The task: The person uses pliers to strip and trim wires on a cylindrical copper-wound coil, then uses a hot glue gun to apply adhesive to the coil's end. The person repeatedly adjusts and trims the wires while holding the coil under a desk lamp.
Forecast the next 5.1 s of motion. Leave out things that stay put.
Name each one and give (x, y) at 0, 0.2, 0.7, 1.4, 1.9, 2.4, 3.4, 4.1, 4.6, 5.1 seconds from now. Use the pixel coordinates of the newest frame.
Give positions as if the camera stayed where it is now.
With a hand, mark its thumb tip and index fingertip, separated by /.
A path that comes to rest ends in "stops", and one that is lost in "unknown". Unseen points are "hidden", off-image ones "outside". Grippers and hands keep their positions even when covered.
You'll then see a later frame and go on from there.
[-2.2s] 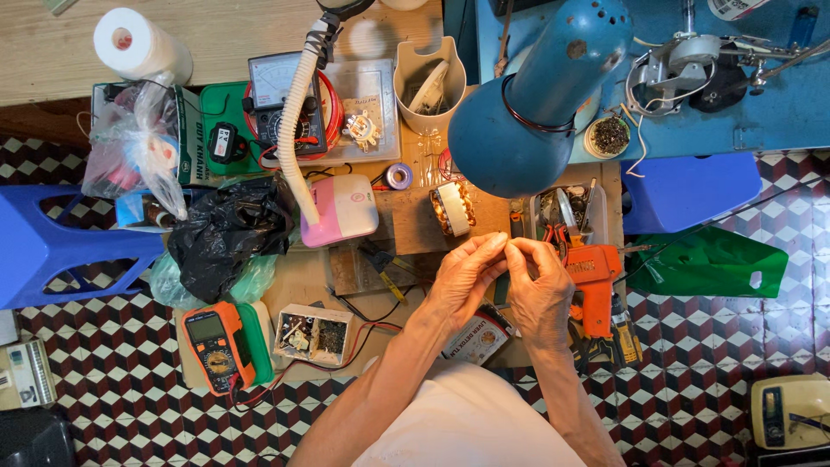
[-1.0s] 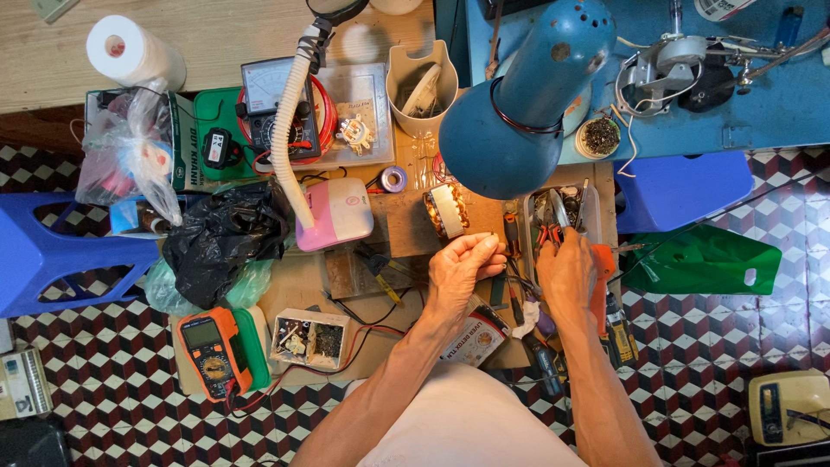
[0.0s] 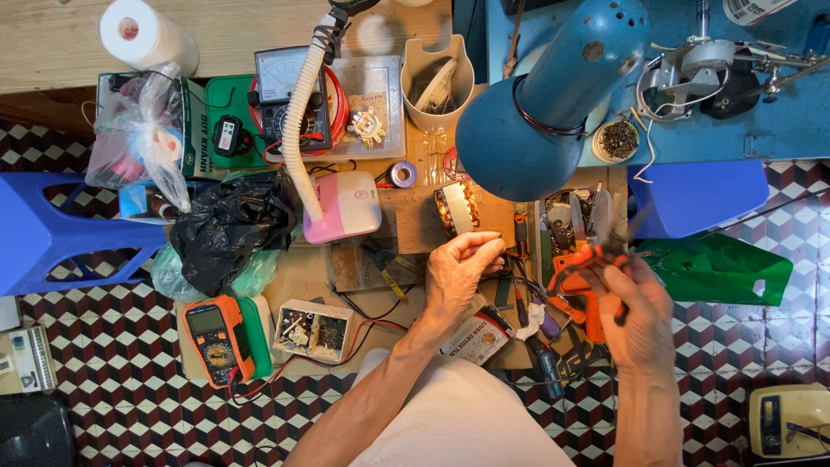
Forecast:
red and black handled pliers: (600, 262) (611, 266) (529, 279) (512, 272) (512, 274) (511, 272) (515, 277) (517, 277) stops
right hand: (612, 268)/(605, 253) (602, 281)/(589, 247) (535, 282)/(525, 255) (509, 290)/(507, 276) (512, 292)/(507, 285) (512, 293)/(504, 288) (507, 293)/(505, 287) (506, 291)/(502, 286) (506, 290)/(501, 284) (509, 284)/(505, 282)

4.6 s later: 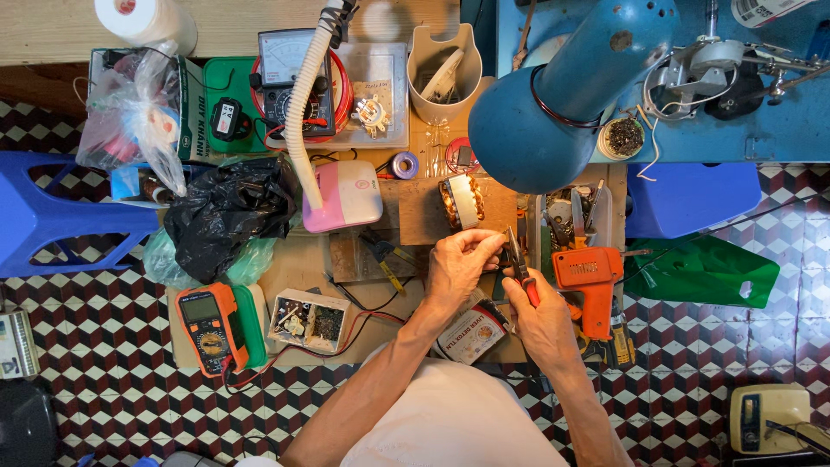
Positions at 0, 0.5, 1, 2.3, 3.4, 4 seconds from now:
red and black handled pliers: (520, 267) (525, 265) (522, 264) (532, 274) (569, 233) (569, 233)
left hand: (498, 237)/(499, 237) (501, 240)/(502, 242) (499, 245)/(500, 247) (506, 244)/(510, 244) (495, 250)/(497, 251) (482, 244)/(488, 250)
right hand: (506, 282)/(501, 277) (509, 277)/(505, 275) (510, 276)/(506, 280) (521, 284)/(515, 295) (494, 235)/(496, 230) (506, 224)/(502, 222)

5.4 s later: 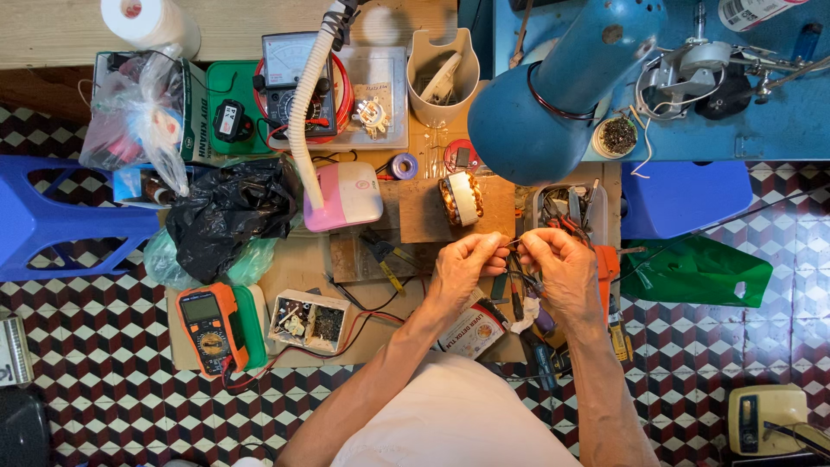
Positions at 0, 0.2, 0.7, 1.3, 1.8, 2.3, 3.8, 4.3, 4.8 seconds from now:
copper-wound motor coil: (460, 198) (460, 198) (460, 198) (460, 198) (460, 198) (460, 198) (468, 210) (486, 233) (481, 235)
short thin wire piece: (514, 241) (514, 240) (515, 244) (516, 243) (516, 240) (523, 234) hidden (547, 257) (534, 218)
left hand: (494, 235)/(506, 240) (495, 230)/(511, 237) (497, 231)/(506, 235) (494, 229)/(503, 232) (493, 235)/(508, 236) (507, 238)/(513, 235) (478, 238)/(457, 180) (499, 265)/(469, 205) (497, 273)/(467, 200)
right hand: (529, 240)/(522, 238) (528, 241)/(520, 242) (529, 243)/(521, 243) (530, 244)/(523, 246) (536, 242)/(528, 240) (536, 229)/(530, 227) (533, 247)/(520, 237) (522, 265)/(505, 226) (550, 231)/(543, 217)

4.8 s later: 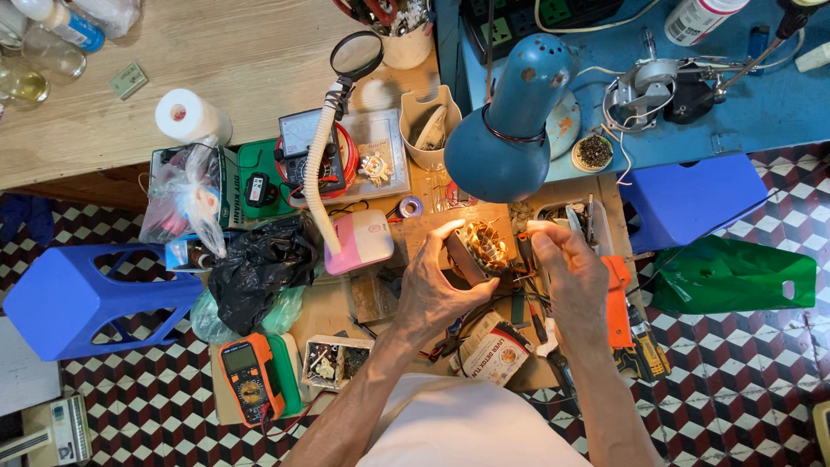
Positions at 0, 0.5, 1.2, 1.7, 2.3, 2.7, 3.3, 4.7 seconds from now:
copper-wound motor coil: (477, 252) (474, 247) (493, 254) (476, 244) (473, 232) stops
left hand: (496, 285)/(460, 222) (490, 283)/(457, 223) (490, 295)/(476, 227) (466, 272)/(460, 216) (464, 257)/(461, 204) (452, 248)/(446, 191) (453, 216)/(453, 210) (437, 238)/(439, 236)
right hand: (540, 239)/(533, 229) (544, 224)/(513, 229) (524, 247)/(485, 238) (508, 233)/(476, 228) (526, 239)/(510, 233) (488, 222)/(490, 204) (479, 224)/(482, 207) (475, 232)/(478, 222)

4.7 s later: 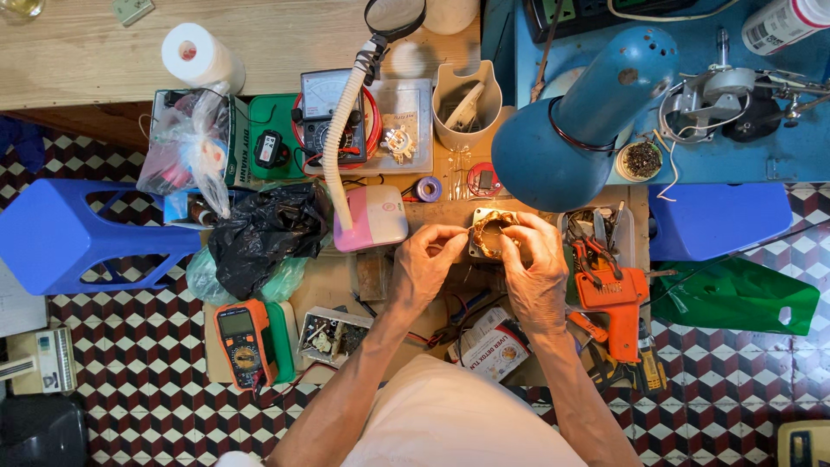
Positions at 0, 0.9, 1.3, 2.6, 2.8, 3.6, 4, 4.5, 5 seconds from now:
left hand: (460, 239)/(462, 235) (464, 266)/(464, 259) (461, 256)/(462, 250) (463, 238)/(471, 235) (459, 233)/(468, 230) (462, 228)/(464, 223) (459, 228)/(462, 226) stops
right hand: (504, 239)/(508, 229) (498, 255)/(504, 244) (496, 249)/(503, 237) (462, 272)/(459, 255) (490, 272)/(487, 255) (501, 259)/(511, 238) (500, 246)/(505, 237) (509, 238)/(513, 235) (506, 223)/(505, 219)

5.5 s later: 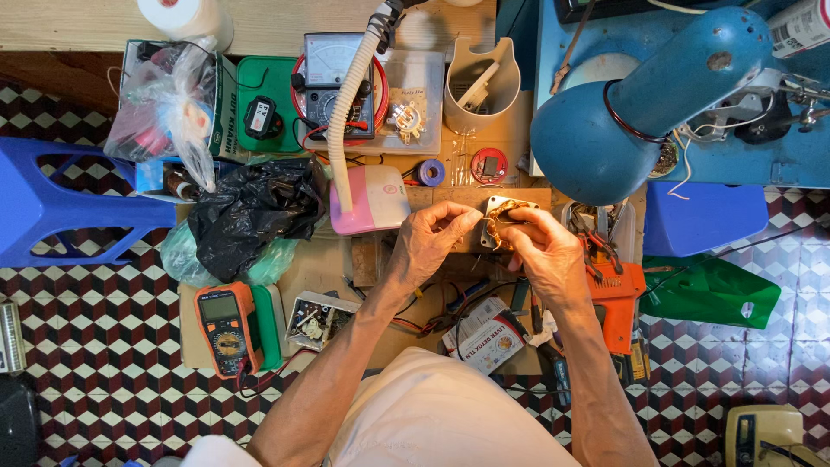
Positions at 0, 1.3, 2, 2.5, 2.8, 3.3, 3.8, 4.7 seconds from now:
left hand: (473, 217)/(475, 218) (471, 212)/(477, 209) (504, 222)/(507, 212) (470, 254)/(475, 249) (467, 258)/(478, 254) (470, 267)/(474, 253) (451, 251)/(460, 241) (451, 252)/(456, 242)
right hand: (510, 230)/(511, 211) (527, 226)/(529, 208) (509, 231)/(508, 221) (521, 231)/(514, 222) (548, 258)/(540, 244) (531, 279)/(526, 266) (534, 275)/(531, 263) (525, 279)/(521, 266)

